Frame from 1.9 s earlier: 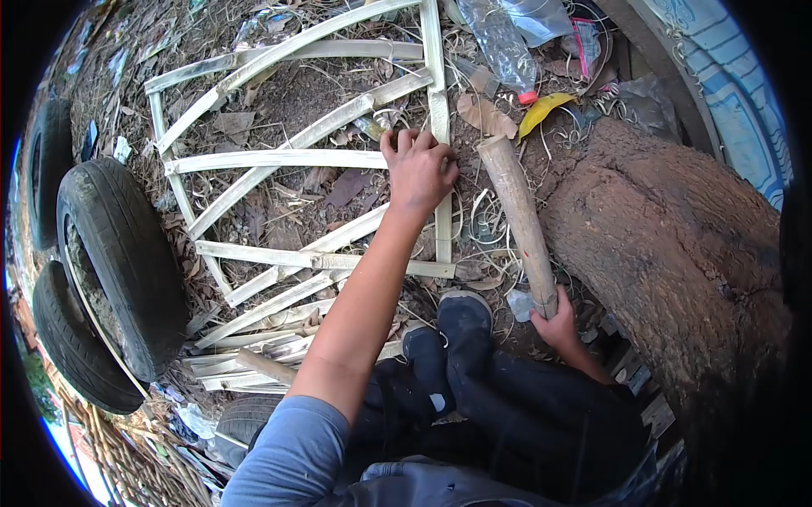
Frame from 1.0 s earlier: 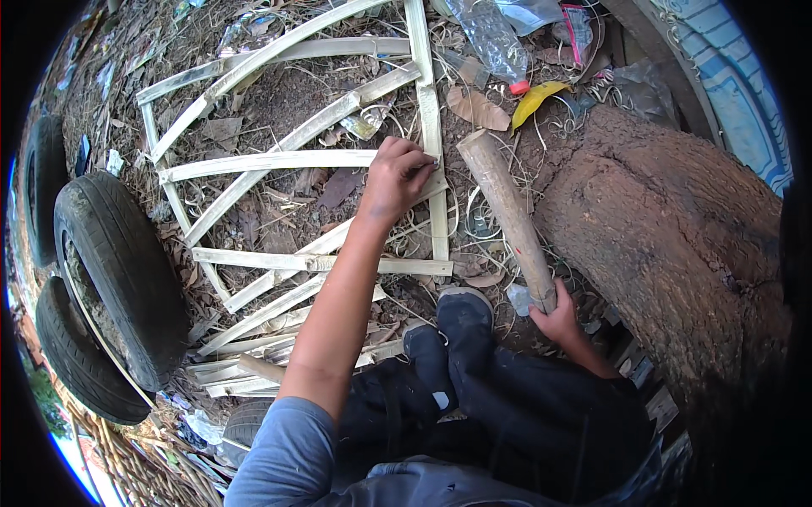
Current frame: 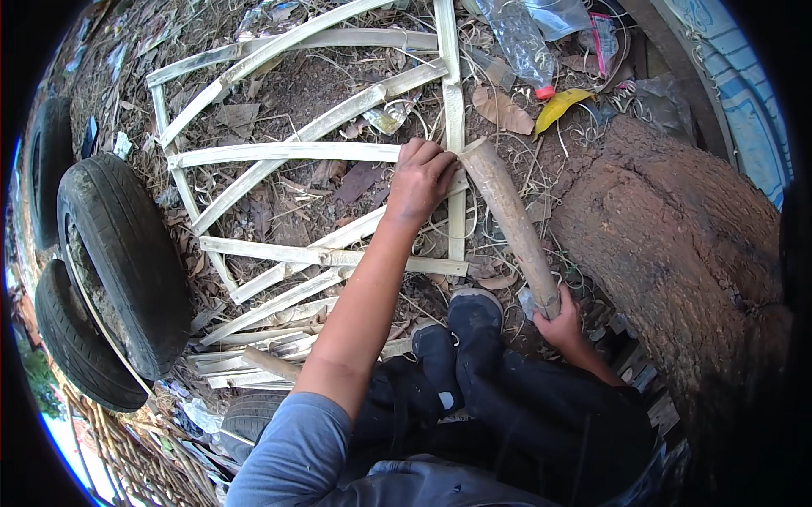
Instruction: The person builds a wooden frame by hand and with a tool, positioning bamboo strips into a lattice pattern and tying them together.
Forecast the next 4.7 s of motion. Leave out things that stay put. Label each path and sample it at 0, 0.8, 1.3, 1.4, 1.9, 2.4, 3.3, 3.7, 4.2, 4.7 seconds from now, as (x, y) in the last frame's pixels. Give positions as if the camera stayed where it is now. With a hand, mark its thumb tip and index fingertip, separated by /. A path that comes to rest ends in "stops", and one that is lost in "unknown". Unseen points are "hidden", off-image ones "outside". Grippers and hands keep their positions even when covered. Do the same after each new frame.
thick bamboo pole section: (518, 226) (517, 222) (522, 226) (513, 223) (522, 221) (524, 222) (528, 222) (522, 222) (526, 221) (537, 218)

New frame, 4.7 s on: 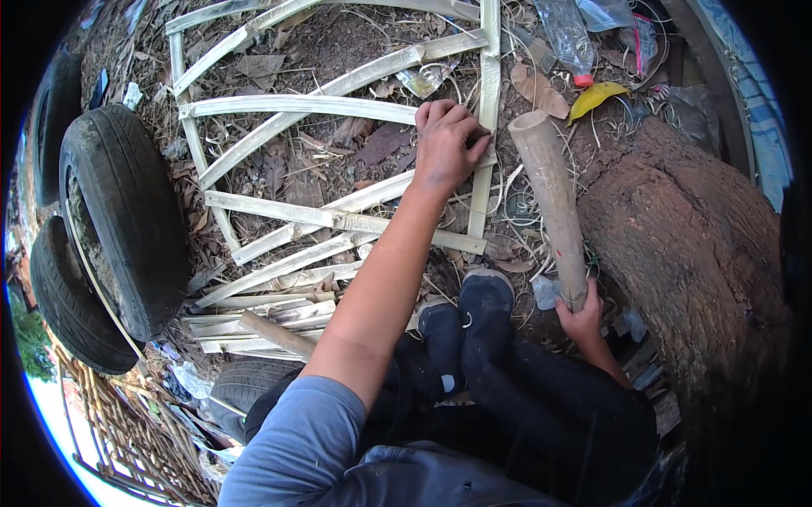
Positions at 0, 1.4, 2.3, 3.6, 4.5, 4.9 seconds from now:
thick bamboo pole section: (557, 207) (553, 210) (554, 204) (546, 215) (584, 214) (554, 207)

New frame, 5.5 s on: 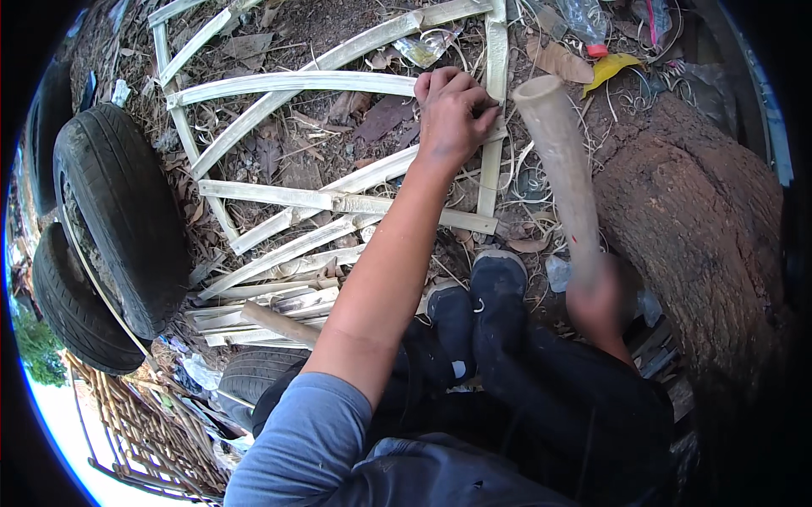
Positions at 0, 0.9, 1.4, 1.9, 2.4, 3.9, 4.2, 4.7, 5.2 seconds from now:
thick bamboo pole section: (570, 181) (577, 188) (594, 182) (581, 183) (613, 162) (554, 187) (561, 185) (557, 188) (572, 182)
left hand: (489, 113)/(483, 104) (488, 111)/(478, 97) (467, 108)/(471, 73) (470, 106)/(469, 66) (485, 115)/(477, 80) (491, 114)/(484, 100) unknown
right hand: (571, 284)/(590, 262) (576, 283)/(591, 264) (577, 283)/(593, 262) (571, 281)/(587, 257) (585, 274)/(604, 248) (568, 284)/(586, 263) stops

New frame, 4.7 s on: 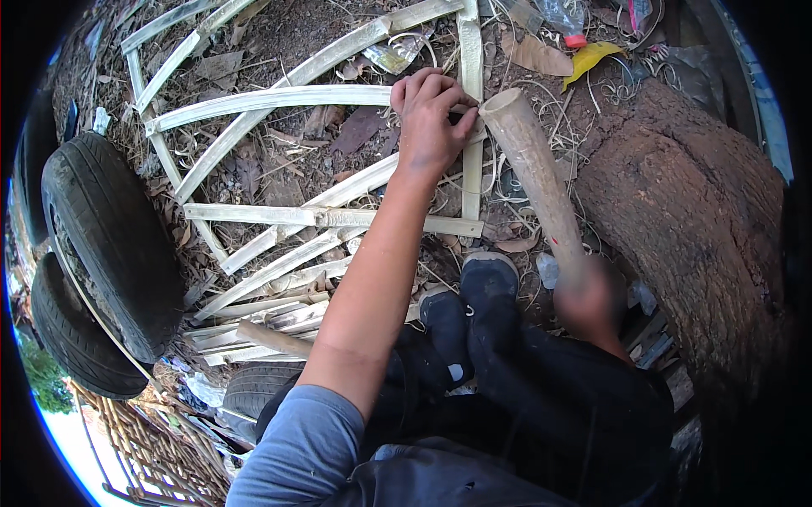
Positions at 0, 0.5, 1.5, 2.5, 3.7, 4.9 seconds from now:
thick bamboo pole section: (543, 185) (558, 178) (583, 168) (556, 159) (536, 179) (534, 175)
left hand: (470, 115)/(467, 103) (469, 114)/(462, 102) (502, 125)/(466, 92) (121, 189)/(119, 183) (445, 112)/(448, 95) (445, 113)/(447, 100)
right hand: (562, 286)/(578, 262) (565, 284)/(582, 259) (570, 281)/(587, 259) (555, 275)/(577, 245) stops

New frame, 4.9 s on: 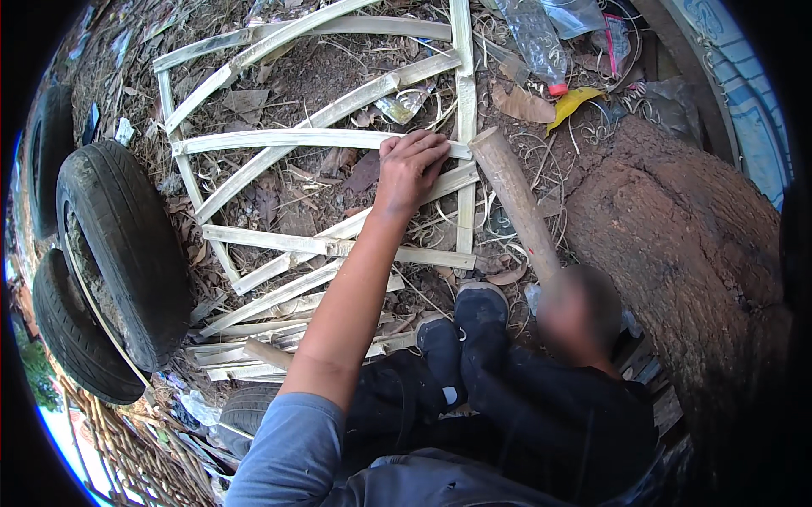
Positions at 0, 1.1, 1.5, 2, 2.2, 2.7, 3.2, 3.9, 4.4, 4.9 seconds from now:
thick bamboo pole section: (524, 213) (523, 214) (532, 211) (515, 211) (540, 217) (560, 198) (535, 203) (527, 219) (539, 214) (536, 214)
left hand: (444, 158)/(446, 146) (444, 157)/(444, 148) (442, 158)/(443, 150) (440, 160)/(441, 152) (443, 159)/(445, 150) (445, 159)/(438, 144) (467, 159)/(460, 150) stops

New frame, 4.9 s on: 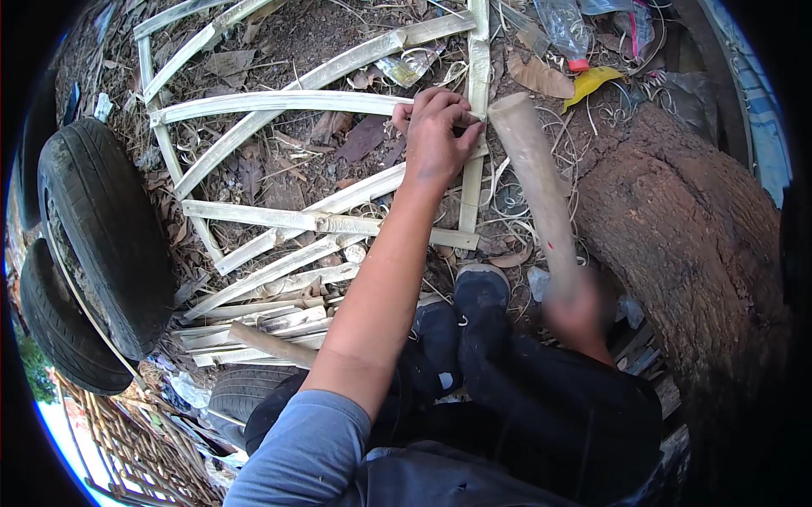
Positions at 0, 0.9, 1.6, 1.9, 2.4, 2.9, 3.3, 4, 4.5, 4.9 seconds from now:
thick bamboo pole section: (543, 194) (563, 192) (541, 193) (544, 191) (570, 188) (562, 189) (573, 186) (581, 184) (546, 185) (576, 172)
left hand: (476, 131)/(468, 122) (477, 131)/(469, 116) (476, 127)/(453, 92) (475, 129)/(450, 91) (477, 130)/(443, 76) stops

